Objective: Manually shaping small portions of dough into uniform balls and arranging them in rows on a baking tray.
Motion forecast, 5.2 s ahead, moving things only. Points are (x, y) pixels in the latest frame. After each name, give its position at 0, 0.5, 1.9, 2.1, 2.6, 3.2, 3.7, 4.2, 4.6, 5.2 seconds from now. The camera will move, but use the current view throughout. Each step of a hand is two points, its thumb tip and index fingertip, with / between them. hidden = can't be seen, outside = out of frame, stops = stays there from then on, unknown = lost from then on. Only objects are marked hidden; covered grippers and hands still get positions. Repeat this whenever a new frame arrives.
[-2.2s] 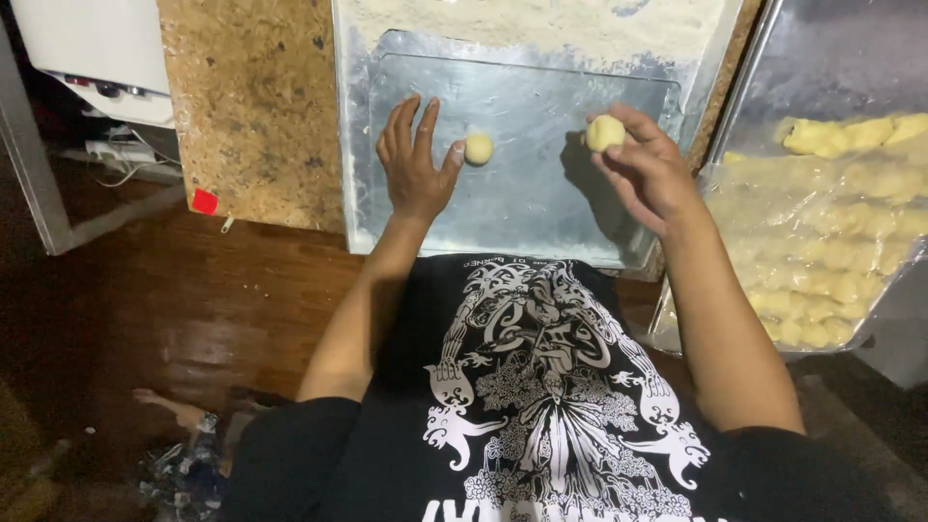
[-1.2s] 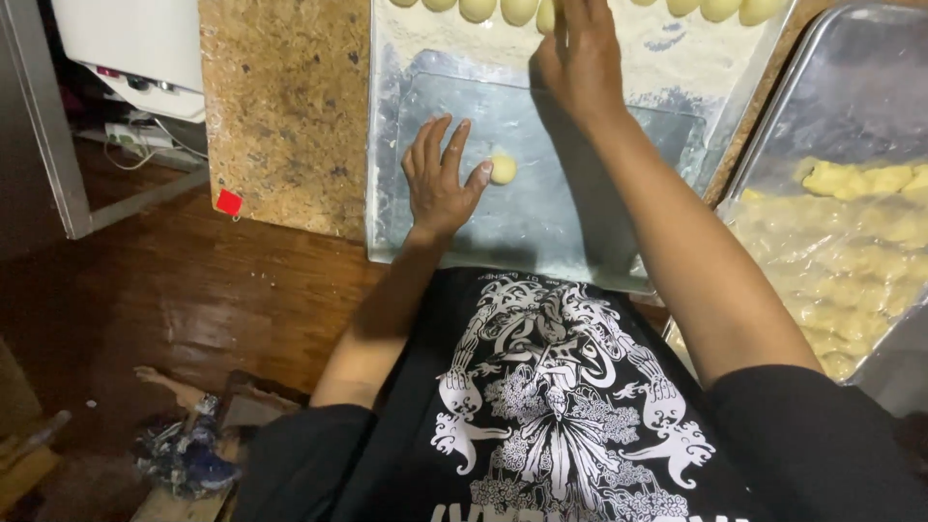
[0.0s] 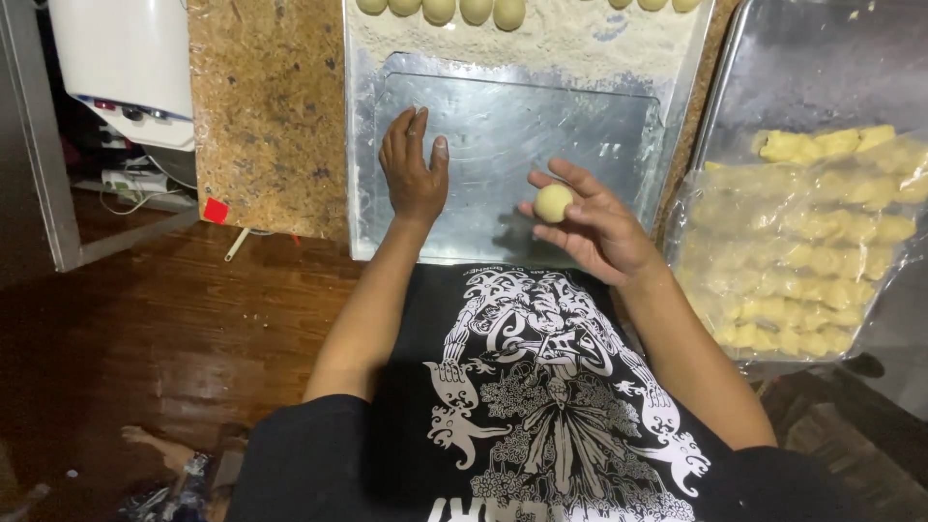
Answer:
pale yellow dough ball: (554, 203) hidden (565, 75) (543, 19) stops
pale yellow dough portion: (787, 146) (787, 146) (787, 146) (787, 146) (787, 146) (785, 149) (811, 145) (596, 186) (451, 181) hidden
pale yellow dough portion: (837, 142) (837, 142) (837, 142) (837, 142) (837, 142) hidden hidden (658, 194) (584, 186) hidden
left hand: (440, 140)/(424, 112) (443, 143)/(425, 114) (449, 134)/(434, 109) (449, 133)/(434, 108) (455, 131)/(441, 108) (473, 146)/(456, 123) (524, 176)/(505, 147) (601, 183)/(594, 162) (451, 183)/(442, 153) (483, 156)/(470, 106)
right hand: (570, 209)/(549, 164) (538, 200)/(534, 171) (562, 88)/(563, 52) (547, 28)/outside (616, 46)/(650, 2) (762, 163)/(801, 146) (813, 155)/(826, 143) (638, 222)/(646, 172) (565, 208)/(566, 171) (570, 154)/(597, 120)

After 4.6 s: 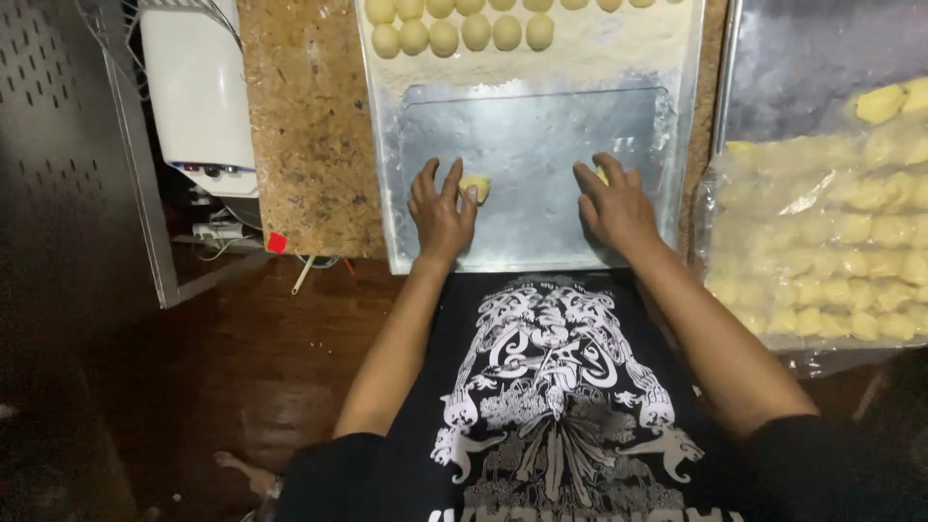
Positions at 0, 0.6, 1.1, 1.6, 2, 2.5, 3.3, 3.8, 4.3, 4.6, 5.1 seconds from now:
left hand: (473, 189)/(462, 164) (500, 162)/(483, 119) (476, 163)/(478, 137) (473, 170)/(476, 141) (472, 160)/(473, 131) (467, 165)/(465, 143) (494, 146)/(494, 134) (484, 138)/(479, 137) (479, 183)/(475, 183) (494, 158)/(489, 159) (473, 170)/(472, 163)
right hand: (584, 200)/(580, 165) (584, 150)/(606, 114) (602, 157)/(602, 123) (594, 166)/(598, 134) (596, 147)/(600, 118) (604, 156)/(609, 126) (586, 140)/(585, 125) (585, 136)/(589, 113) (597, 174)/(604, 153) (580, 163)/(584, 153) (594, 164)/(600, 157)

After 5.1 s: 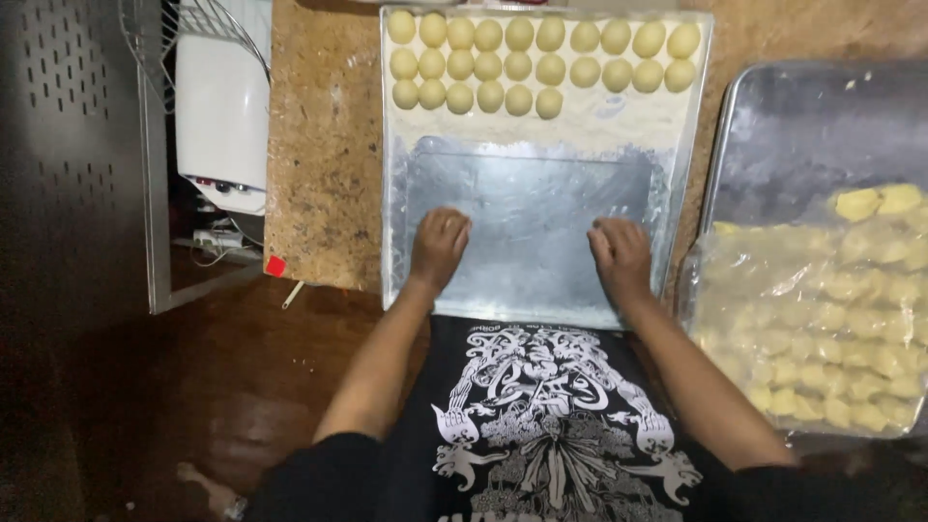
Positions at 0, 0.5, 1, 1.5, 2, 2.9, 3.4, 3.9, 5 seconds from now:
left hand: (473, 221)/(473, 214) (477, 234)/(483, 222) (508, 234)/(511, 228) (493, 220)/(489, 220) (486, 244)/(481, 242) (509, 226)/(504, 226) (488, 236)/(483, 236) (516, 243)/(510, 243) (453, 198)/(445, 174)
right hand: (587, 228)/(593, 222) (575, 242)/(578, 229) (556, 240)/(556, 228) (561, 226)/(567, 224) (577, 243)/(581, 241) (546, 237)/(561, 224) (572, 256)/(615, 220) (573, 257)/(614, 220) (556, 234)/(560, 231)

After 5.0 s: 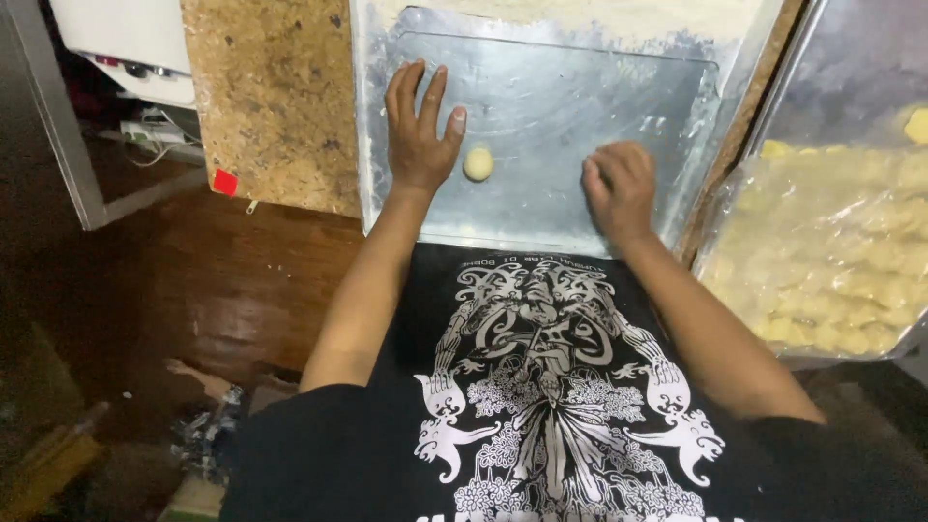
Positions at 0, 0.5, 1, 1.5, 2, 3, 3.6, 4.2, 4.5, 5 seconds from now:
pale yellow dough portion: hidden hidden (610, 173) (586, 178) (593, 180) (564, 182) (560, 169) (565, 184) stops
left hand: (456, 103)/(444, 67) (461, 108)/(444, 70) (465, 109)/(448, 73) (464, 108)/(448, 73) (458, 109)/(436, 72) (572, 206)/(570, 167) (561, 179)/(560, 150) (570, 176)/(579, 166) (574, 175)/(583, 165) (563, 166)/(573, 157)
right hand: (584, 155)/(590, 151) (574, 157)/(576, 153) (597, 175)/(632, 143) (566, 181)/(578, 155) (582, 185)/(588, 164) (577, 195)/(589, 148) (582, 187)/(581, 164) (584, 189)/(588, 173) (584, 193)/(594, 173) (587, 205)/(592, 177)

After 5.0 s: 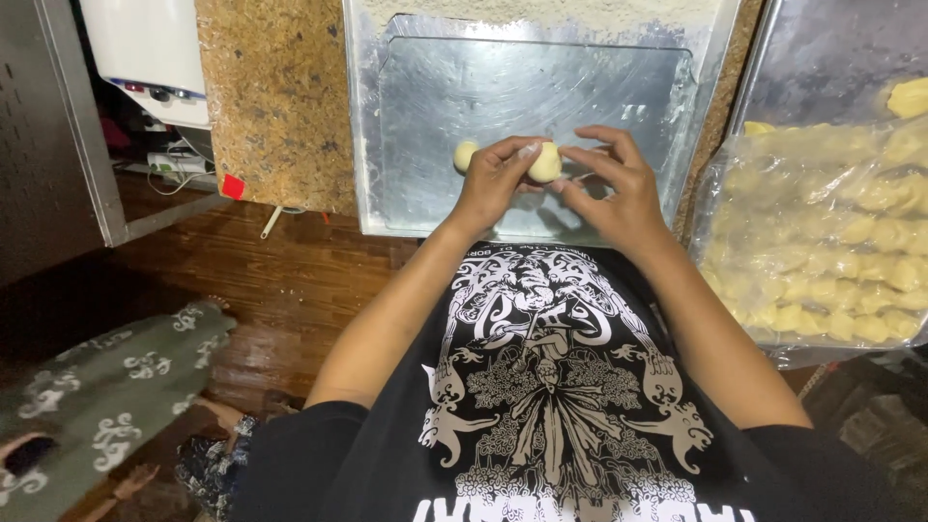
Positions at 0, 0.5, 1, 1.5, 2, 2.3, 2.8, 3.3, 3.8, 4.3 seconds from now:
pale yellow dough portion: (465, 155) (465, 155) (465, 155) (465, 155) (465, 155) (465, 155) (465, 155) (465, 155) (459, 150) (564, 148)
pale yellow dough portion: (544, 162) (553, 165) (558, 168) (558, 163) (582, 147) (595, 143) outside outside outside outside
left hand: (538, 143)/(549, 138) (544, 154)/(560, 158) (550, 149)/(565, 142) (558, 158)/(567, 144) (605, 161)/(601, 127) (603, 156)/(610, 127) outside outside (418, 132)/(400, 103) (574, 207)/(563, 144)
right hand: (561, 177)/(562, 148) (573, 162)/(570, 146) (575, 165)/(577, 150) (579, 168)/(584, 153) (606, 145)/(614, 127) (611, 134)/(616, 118) (639, 109)/(636, 93) (613, 121)/(612, 105) (470, 172)/(457, 158) (592, 142)/(563, 120)

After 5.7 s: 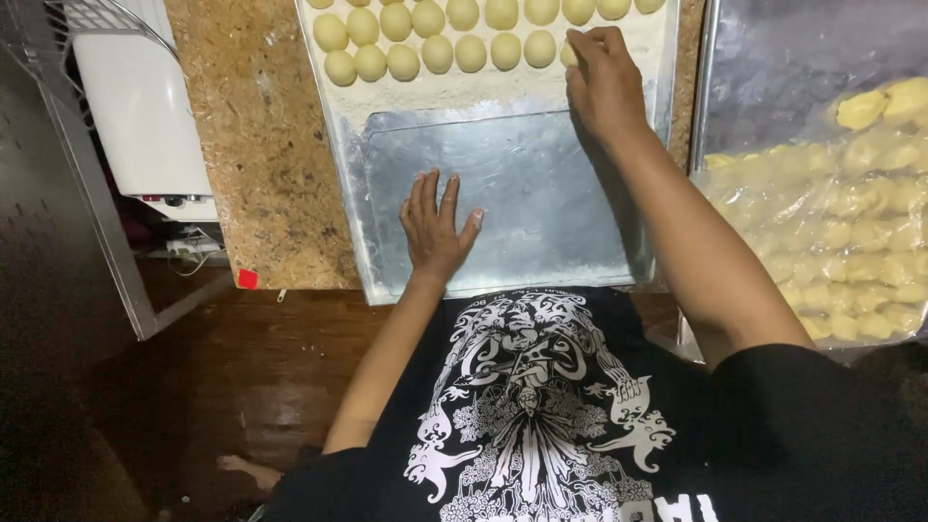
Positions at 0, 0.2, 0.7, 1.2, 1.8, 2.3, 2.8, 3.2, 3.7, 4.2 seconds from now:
yellow dough piece: (861, 109) (861, 109) (861, 109) (857, 102) (490, 202) (446, 187) (452, 191) (449, 199) (451, 205) (453, 211)
yellow dough piece: (908, 97) (908, 97) (908, 97) (908, 97) (908, 97) (877, 99) (735, 146) (576, 199) (595, 180) (583, 192)
left hand: (478, 213)/(455, 177) (479, 212)/(455, 179) (481, 211)/(459, 175) (483, 211)/(461, 175) (508, 195)/(505, 185) (470, 215)/(452, 183) (458, 203)/(462, 176) (478, 214)/(457, 179) (460, 199)/(450, 166) (464, 211)/(457, 175)
right hand: (576, 72)/(573, 35) (576, 63)/(579, 39) (759, 41)/outside (851, 108)/(856, 96) (711, 139)/(737, 70) (867, 98)/(885, 83) unknown

